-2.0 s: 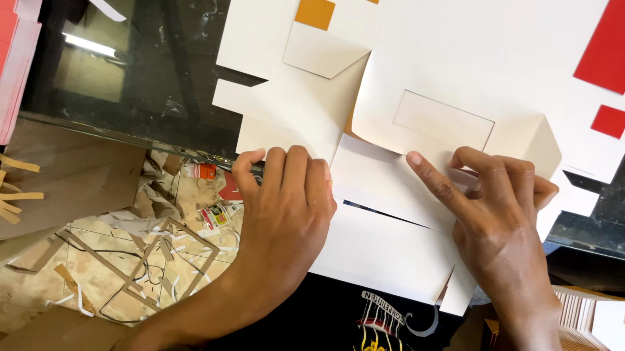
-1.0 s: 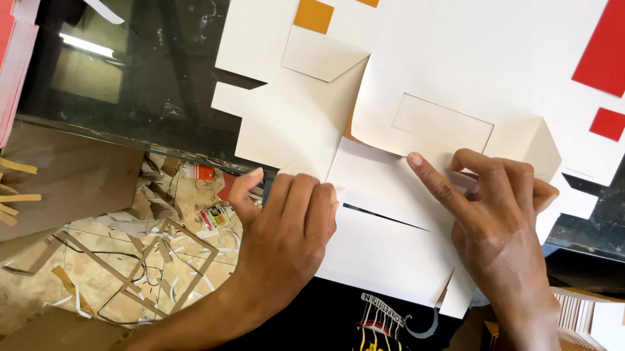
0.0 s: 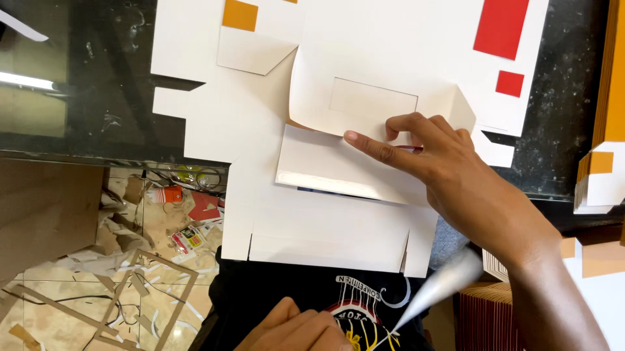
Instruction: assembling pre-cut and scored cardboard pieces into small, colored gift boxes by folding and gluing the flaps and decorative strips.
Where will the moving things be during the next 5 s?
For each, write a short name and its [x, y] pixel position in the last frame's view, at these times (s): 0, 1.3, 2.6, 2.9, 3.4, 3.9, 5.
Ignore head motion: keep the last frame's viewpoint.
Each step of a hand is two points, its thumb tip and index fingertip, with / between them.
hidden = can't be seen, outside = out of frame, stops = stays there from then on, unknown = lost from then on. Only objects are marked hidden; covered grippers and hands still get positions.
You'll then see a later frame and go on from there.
box blank with folded orange and red flaps: [381, 54] [385, 32] outside outside outside outside outside
left hand: [339, 333]/outside [315, 110]/[326, 106] [305, 126]/[312, 119] [319, 127]/[316, 122] [313, 130]/[309, 110] [314, 137]/[307, 92] [308, 134]/[313, 81]
right hand: [462, 174]/[350, 135] [413, 211]/[428, 147] [441, 153]/[499, 126] [445, 156]/[565, 111] [447, 148]/[554, 112] [451, 138]/[461, 124] [452, 141]/[465, 123]

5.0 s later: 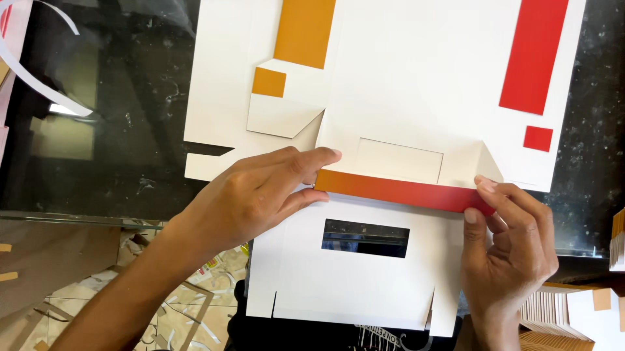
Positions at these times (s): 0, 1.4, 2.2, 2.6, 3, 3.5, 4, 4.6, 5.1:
box blank with folded orange and red flaps: [415, 68] [407, 72] [406, 72] [411, 72] [425, 73] [429, 79] [430, 82] [430, 84] [432, 89]
left hand: [327, 200]/[332, 158] [318, 194]/[313, 176] [317, 189]/[307, 178] [305, 179]/[320, 174] [340, 182]/[338, 188] [313, 177]/[339, 195] [308, 180]/[336, 202] [381, 200]/[409, 201] [434, 208]/[448, 214]
right hand: [473, 206]/[486, 188] [474, 204]/[485, 186] [463, 210]/[468, 181] [464, 207]/[460, 183] [424, 205]/[413, 194] [429, 203]/[409, 196] [481, 214]/[484, 204] [480, 209]/[475, 206] [467, 208]/[463, 213]

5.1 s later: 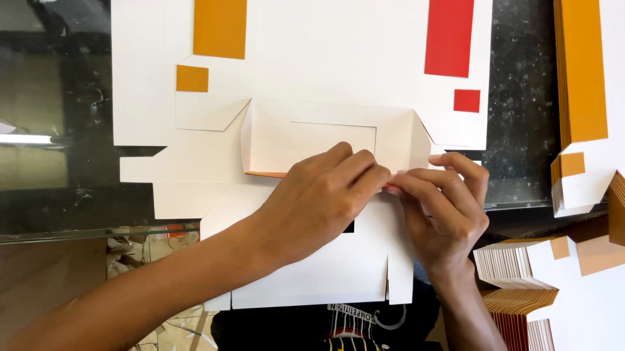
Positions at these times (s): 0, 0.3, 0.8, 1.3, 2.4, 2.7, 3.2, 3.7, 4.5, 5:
box blank with folded orange and red flaps: [335, 57] [335, 56] [335, 58] [333, 52] [300, 58] [306, 59] [311, 57] [315, 58] [317, 61] [326, 61]
left hand: [365, 176]/[377, 179] [360, 171]/[380, 177] [382, 178]/[399, 179] [344, 187]/[362, 175] [266, 196]/[240, 128] [295, 203]/[251, 122] [228, 146]/[238, 170] [224, 160]/[244, 175] [279, 165]/[290, 176] [315, 167]/[321, 180]
right hand: [401, 172]/[397, 178] [399, 176]/[411, 168] [412, 180]/[450, 161] [415, 177]/[406, 165] [382, 188]/[418, 140] [373, 196]/[405, 130] [355, 174]/[351, 171] [378, 167]/[376, 170] stops

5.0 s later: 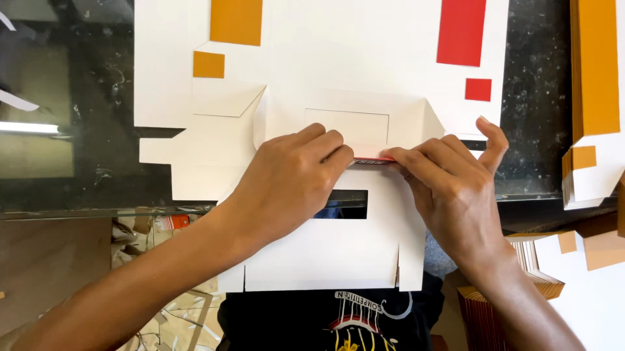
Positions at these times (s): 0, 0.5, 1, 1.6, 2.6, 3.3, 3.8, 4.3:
box blank with folded orange and red flaps: [350, 47] [354, 50] [355, 49] [355, 30] hidden hidden outside outside
left hand: [333, 153]/[338, 166] [354, 165]/[372, 159] [388, 163]/[396, 173] [326, 169]/[352, 164] [281, 260]/[274, 229] [279, 232]/[286, 224] [269, 220]/[277, 214] [264, 216]/[269, 205]
right hand: [395, 156]/[389, 157] [432, 169]/[459, 128] [429, 168]/[465, 139] [430, 170]/[469, 132] unknown

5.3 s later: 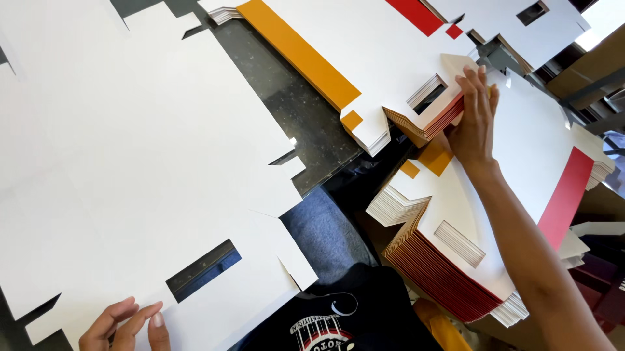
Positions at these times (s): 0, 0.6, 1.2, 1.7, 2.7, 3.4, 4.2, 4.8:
box blank with folded orange and red flaps: [361, 41] [300, 155] stops
white die-cut box blank with window and red-orange printed side: [132, 151] [129, 169] [150, 183] [145, 185] [162, 181] [164, 179] [148, 180] [156, 199]
left hand: [153, 311]/[157, 302] outside/[192, 311] [216, 329]/[196, 306] [172, 305]/[176, 298] [161, 280]/[144, 237] [231, 289]/[169, 248] [193, 301]/[139, 269] [154, 319]/[161, 314]
right hand: [443, 106]/[456, 83] [353, 223]/[344, 181] [285, 276]/[263, 255] [254, 256]/[240, 248] [231, 234]/[223, 194] [231, 231]/[221, 182] [246, 259]/[223, 231] [256, 260]/[248, 262]

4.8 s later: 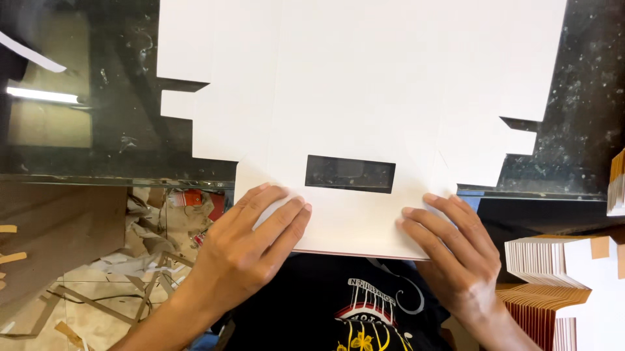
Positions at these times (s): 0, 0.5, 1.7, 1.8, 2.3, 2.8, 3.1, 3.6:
white die-cut box blank with window and red-orange printed side: [356, 73] [357, 75] [357, 62] [360, 64] [361, 67] [363, 55] [365, 54] [364, 75]
left hand: [293, 209]/[303, 211] [308, 223]/[302, 176] [399, 218]/[404, 155] [409, 226]/[408, 160] [311, 192]/[307, 149] [405, 200]/[401, 150] [357, 206]/[368, 162] [318, 193]/[315, 159]
right hand: [417, 230]/[404, 224] [412, 229]/[438, 180] [408, 162]/[429, 105] [409, 161]/[429, 106] [417, 157]/[436, 113] [414, 157]/[434, 102] [418, 159]/[434, 108] [412, 201]/[447, 182]

